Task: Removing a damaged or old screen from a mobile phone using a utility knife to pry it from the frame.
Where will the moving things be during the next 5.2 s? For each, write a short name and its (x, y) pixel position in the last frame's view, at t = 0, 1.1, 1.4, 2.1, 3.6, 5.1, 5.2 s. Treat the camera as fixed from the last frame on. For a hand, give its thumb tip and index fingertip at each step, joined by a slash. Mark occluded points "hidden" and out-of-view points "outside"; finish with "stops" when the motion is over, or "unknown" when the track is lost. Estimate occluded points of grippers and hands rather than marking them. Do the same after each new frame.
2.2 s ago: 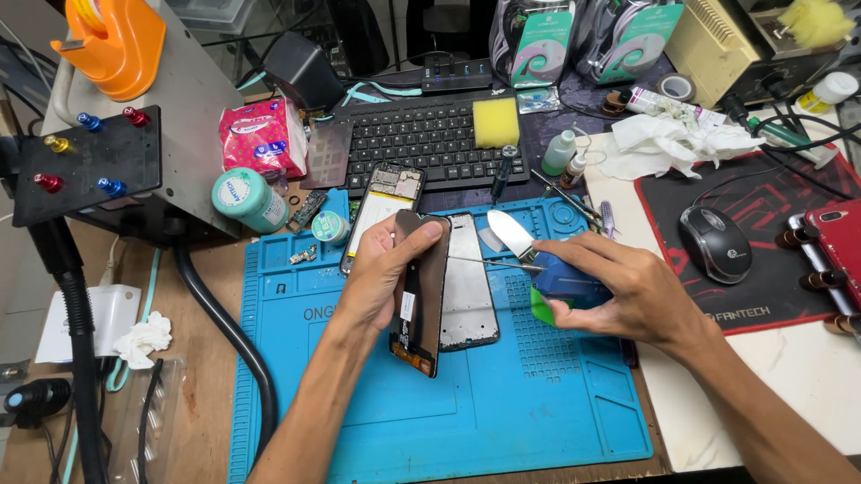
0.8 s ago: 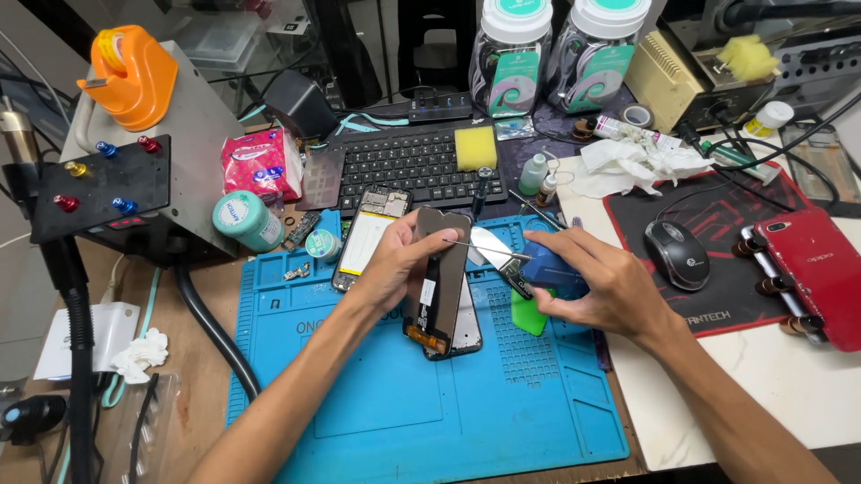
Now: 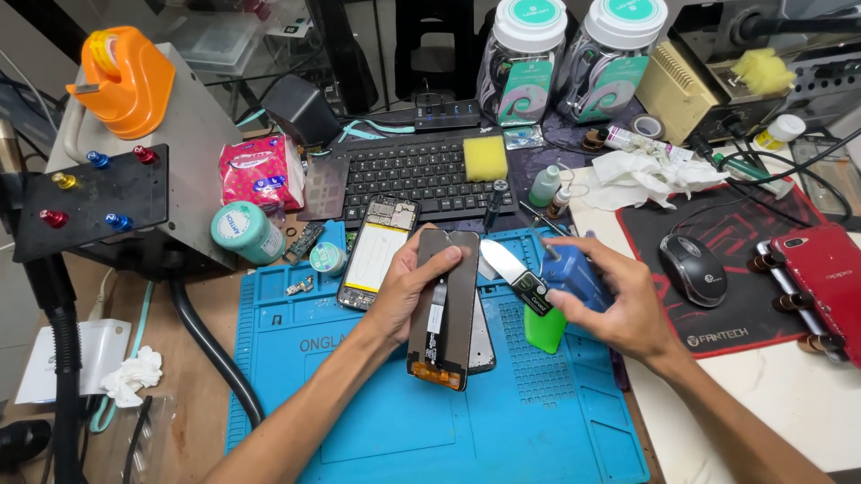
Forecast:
phone screen panel with orange flex cable: (443, 307) (490, 321) (492, 323) (498, 329) (471, 313) (498, 330) (498, 330)
blue rotary glue remover with metal rod: (574, 276) (570, 294) (569, 292) (565, 287) (578, 288) (566, 290) (566, 290)
left hand: (460, 249)/(448, 250) (522, 278)/(509, 278) (525, 278)/(510, 279) (534, 284)/(518, 287) (490, 258)/(471, 264) (530, 280)/(520, 283) (527, 282)/(519, 283)
right hand: (550, 298)/(549, 242) (531, 292)/(543, 249) (532, 293)/(545, 249) (535, 295)/(545, 251) (538, 286)/(560, 245) (532, 297)/(549, 253) (532, 297)/(547, 254)

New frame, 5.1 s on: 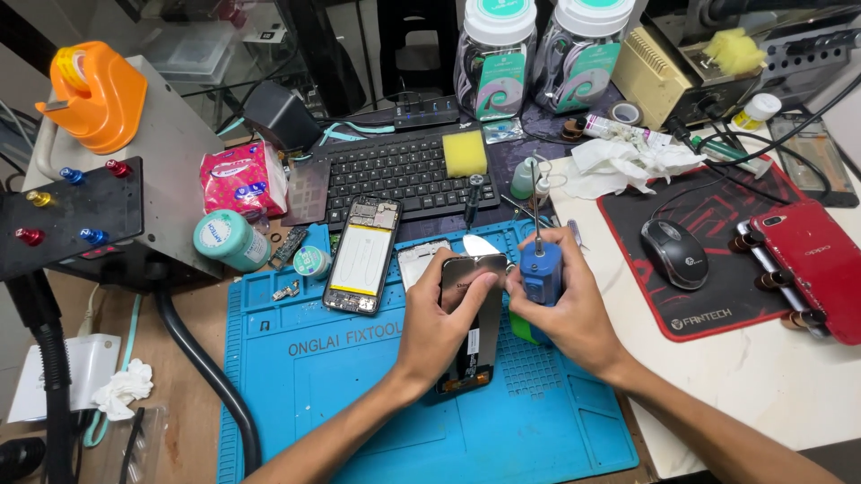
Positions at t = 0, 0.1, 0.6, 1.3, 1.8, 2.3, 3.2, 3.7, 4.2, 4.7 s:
phone screen panel with orange flex cable: (471, 323) (472, 323) (473, 324) (463, 316) (445, 296) (426, 285) (426, 305) (439, 311) (438, 299) (425, 281)
blue rotary glue remover with metal rod: (541, 280) (540, 280) (534, 282) (538, 277) (540, 287) (542, 283) (538, 285) (539, 284) (546, 280) (561, 274)
left hand: (500, 271)/(491, 275) (498, 273)/(491, 275) (498, 273)/(488, 277) (485, 259)/(467, 265) (458, 241)/(445, 244) (435, 229)/(422, 231) (441, 252)/(425, 246) (454, 273)/(458, 265) stops
right hand: (509, 288)/(522, 244) (509, 288)/(520, 245) (512, 300)/(518, 257) (510, 297)/(515, 255) (504, 303)/(509, 263) (500, 296)/(514, 257) (499, 294)/(511, 258) (498, 298)/(512, 258) (503, 295)/(511, 257) (539, 295)/(532, 241)

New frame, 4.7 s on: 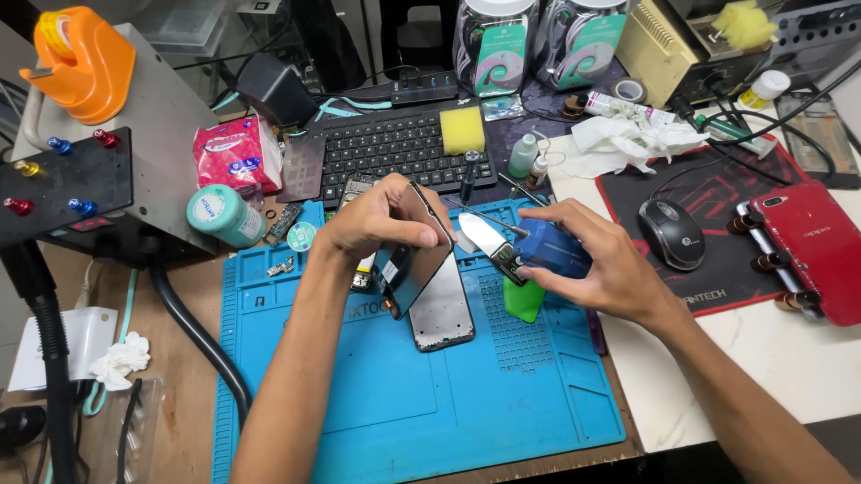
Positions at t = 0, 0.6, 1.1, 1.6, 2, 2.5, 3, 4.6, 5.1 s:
phone screen panel with orange flex cable: (414, 253) (391, 246) (396, 249) (397, 249) (402, 226) stops
blue rotary glue remover with metal rod: (553, 249) (551, 251) (547, 255) (548, 260) (557, 234) (562, 229) (557, 230) (557, 237) (555, 243)
left hand: (440, 243)/(447, 233) (430, 248)/(428, 237) (434, 252)/(433, 243) (430, 250)/(434, 240) (434, 162)/(430, 170) (444, 183)/(435, 180) (443, 198)/(433, 192) stops
right hand: (530, 270)/(524, 215) (530, 271)/(520, 224) (527, 274)/(517, 230) (530, 279)/(517, 234) (533, 254)/(532, 199) (534, 246)/(538, 192) (533, 244)/(531, 197) (530, 252)/(527, 205) (531, 257)/(526, 211)

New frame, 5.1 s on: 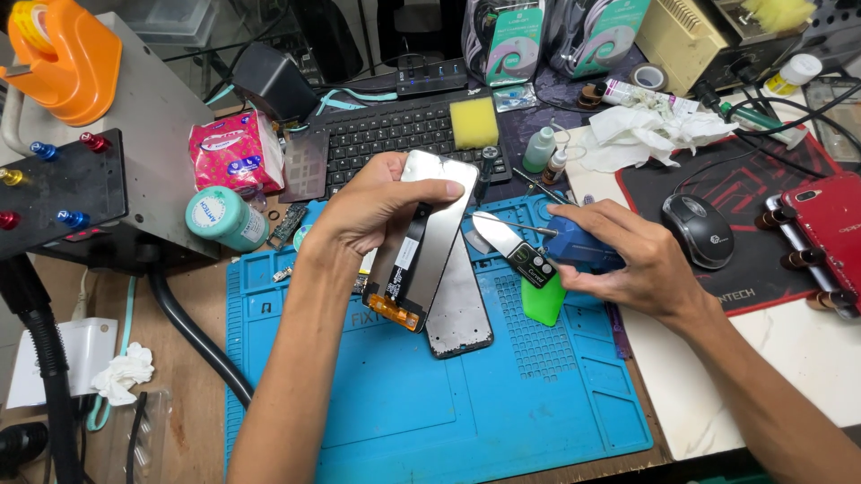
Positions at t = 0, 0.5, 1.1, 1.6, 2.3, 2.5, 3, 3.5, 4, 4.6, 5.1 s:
phone screen panel with orange flex cable: (421, 239) (424, 241) (428, 233) (438, 223) (405, 262) (407, 268) (414, 273) (411, 273) (411, 273) (400, 259) (402, 258)
blue rotary glue remover with metal rod: (581, 247) (580, 249) (583, 245) (585, 237) (557, 246) stops
left hand: (458, 204)/(445, 197) (460, 202)/(446, 196) (466, 179)/(455, 176) (443, 167)/(447, 152) (421, 231)/(407, 184) (427, 239)/(411, 185) (431, 246)/(417, 192) (432, 243)/(416, 188) (430, 243)/(415, 189) (426, 235)/(402, 181) (426, 246)/(397, 187)
right hand: (554, 262)/(550, 215) (553, 267)/(547, 218) (554, 259)/(551, 209) (556, 251)/(559, 194) (535, 268)/(527, 215) (538, 269)/(529, 219) (546, 266)/(536, 220) stops

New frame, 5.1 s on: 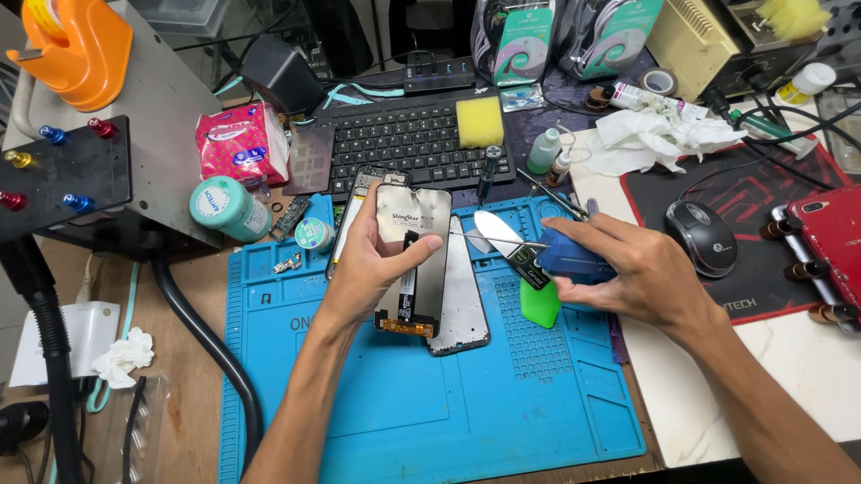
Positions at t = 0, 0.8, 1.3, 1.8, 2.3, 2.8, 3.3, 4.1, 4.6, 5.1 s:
phone screen panel with orange flex cable: (412, 261) (411, 260) (407, 258) (410, 258) (412, 258) (406, 259) (414, 265) (417, 270) (414, 268) (406, 239)
blue rotary glue remover with metal rod: (576, 257) (575, 259) (575, 258) (574, 258) (571, 260) (572, 258) (568, 264) (565, 268) (564, 277) (577, 250)
left hand: (437, 250)/(410, 189) (439, 247)/(414, 187) (437, 243)/(410, 184) (441, 242)/(415, 184) (442, 243)/(418, 193) (430, 231)/(412, 192) (434, 236)/(413, 181) (436, 238)/(417, 185) (434, 235)/(418, 187) (411, 216)/(401, 185)
right hand: (555, 274)/(552, 226) (559, 276)/(552, 229) (558, 276)/(551, 228) (555, 275)/(550, 227) (556, 277)/(549, 232) (559, 277)/(548, 225) (553, 285)/(544, 238) (551, 290)/(541, 244) (550, 296)/(539, 248) (555, 266)/(552, 214)

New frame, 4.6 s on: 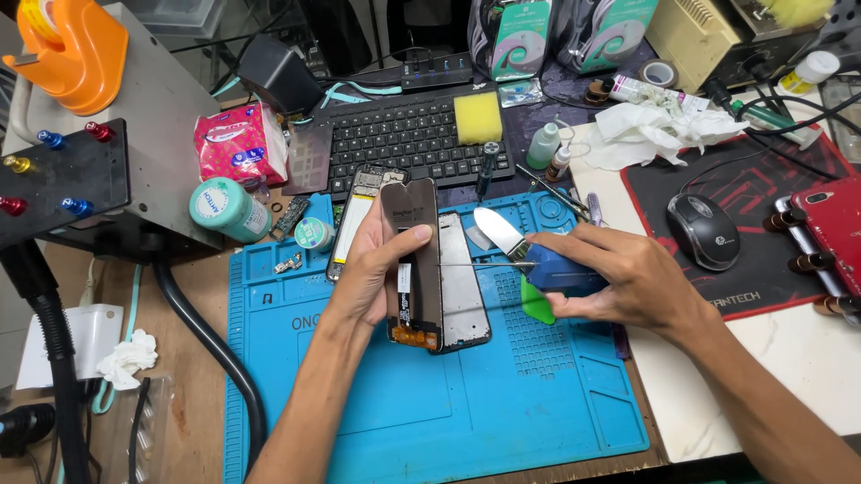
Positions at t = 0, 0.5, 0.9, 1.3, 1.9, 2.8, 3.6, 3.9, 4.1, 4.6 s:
phone screen panel with orange flex cable: (412, 263) (403, 235) (410, 242) (405, 240) stops
blue rotary glue remover with metal rod: (562, 270) (575, 243) (570, 252) (567, 256) (566, 263) (565, 261) (565, 263) (565, 266) (565, 265) (568, 257)
left hand: (431, 230)/(414, 182) (407, 212)/(398, 181) (431, 236)/(407, 186) (434, 231)/(401, 175) (431, 231)/(403, 181) (428, 229)/(398, 177) stops
right hand: (548, 289)/(537, 242) (553, 260)/(550, 207) (551, 272)/(546, 223) (554, 276)/(546, 231) (551, 283)/(542, 236) (550, 281)/(541, 234) (549, 285)/(542, 239) (550, 286)/(543, 240) (550, 286)/(542, 239) (549, 281)/(541, 232)

